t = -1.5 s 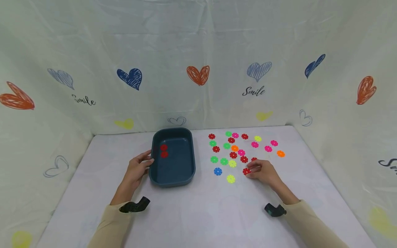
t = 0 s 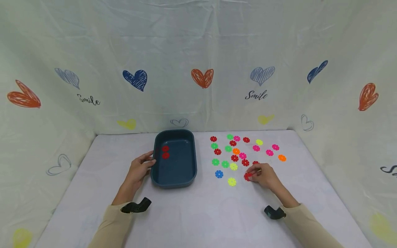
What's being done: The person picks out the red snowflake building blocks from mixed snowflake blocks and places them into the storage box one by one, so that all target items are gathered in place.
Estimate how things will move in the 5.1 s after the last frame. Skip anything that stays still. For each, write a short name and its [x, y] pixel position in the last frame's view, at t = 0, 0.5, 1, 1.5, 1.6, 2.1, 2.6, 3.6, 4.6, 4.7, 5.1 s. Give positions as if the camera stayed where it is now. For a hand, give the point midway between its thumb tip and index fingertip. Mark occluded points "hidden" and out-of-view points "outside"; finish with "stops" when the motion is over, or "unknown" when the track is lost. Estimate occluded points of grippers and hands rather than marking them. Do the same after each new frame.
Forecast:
red snowflake block: [248, 176] [244, 171] [235, 162] [227, 159] [225, 158] [213, 156] [199, 156] [176, 157] [167, 157] [166, 157] [165, 160]
right hand: [248, 177] [244, 170] [236, 162] [226, 157] [224, 157] [212, 155] [198, 155] [174, 156] [165, 158] stops

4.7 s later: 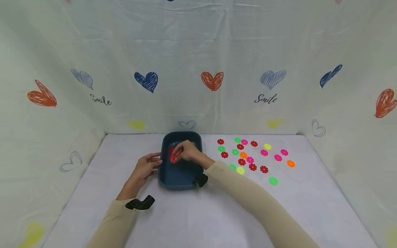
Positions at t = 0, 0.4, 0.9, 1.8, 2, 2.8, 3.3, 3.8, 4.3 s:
right hand: [171, 159] [170, 161] [173, 161] [171, 164] [171, 163] [172, 161] [179, 155] [196, 151] [218, 151]

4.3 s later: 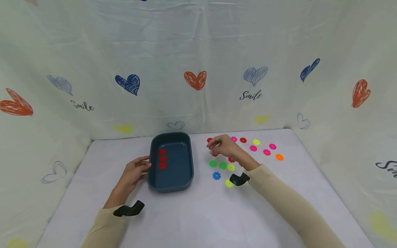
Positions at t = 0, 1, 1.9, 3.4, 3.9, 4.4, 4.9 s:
right hand: [207, 151] [241, 157] [254, 163] stops

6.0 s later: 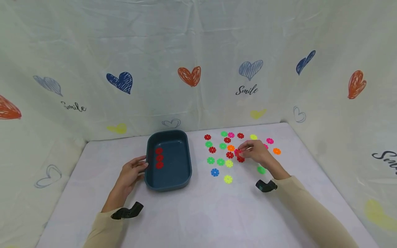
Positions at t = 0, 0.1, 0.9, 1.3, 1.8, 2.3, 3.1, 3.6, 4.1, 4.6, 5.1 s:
red snowflake block: [238, 152] [235, 152] [211, 150] [196, 151] [181, 155] [170, 161] [163, 163] [160, 165] [158, 168] [158, 170] [157, 173]
right hand: [238, 153] [235, 152] [210, 150] [195, 151] [178, 156] [168, 161] [160, 164] [157, 165] [156, 168] [156, 170] [155, 172]

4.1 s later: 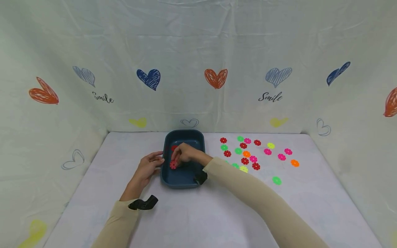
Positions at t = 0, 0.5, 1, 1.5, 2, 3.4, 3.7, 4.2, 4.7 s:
right hand: [172, 165] [172, 167] [170, 169] [171, 169] [171, 168] [226, 149] [237, 151] [248, 155] [255, 159]

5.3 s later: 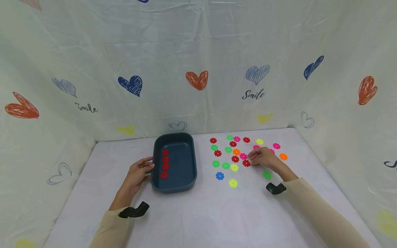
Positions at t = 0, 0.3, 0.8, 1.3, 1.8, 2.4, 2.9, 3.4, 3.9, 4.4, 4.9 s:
red snowflake block: [246, 163] [246, 163] [246, 163] [245, 163] [244, 164] [245, 165] [245, 165] [245, 165] [240, 161] [232, 157] [221, 155]
right hand: [249, 161] [250, 162] [248, 164] [244, 164] [243, 166] [244, 166] [245, 166] [246, 165] [241, 160] [232, 157] [221, 154]

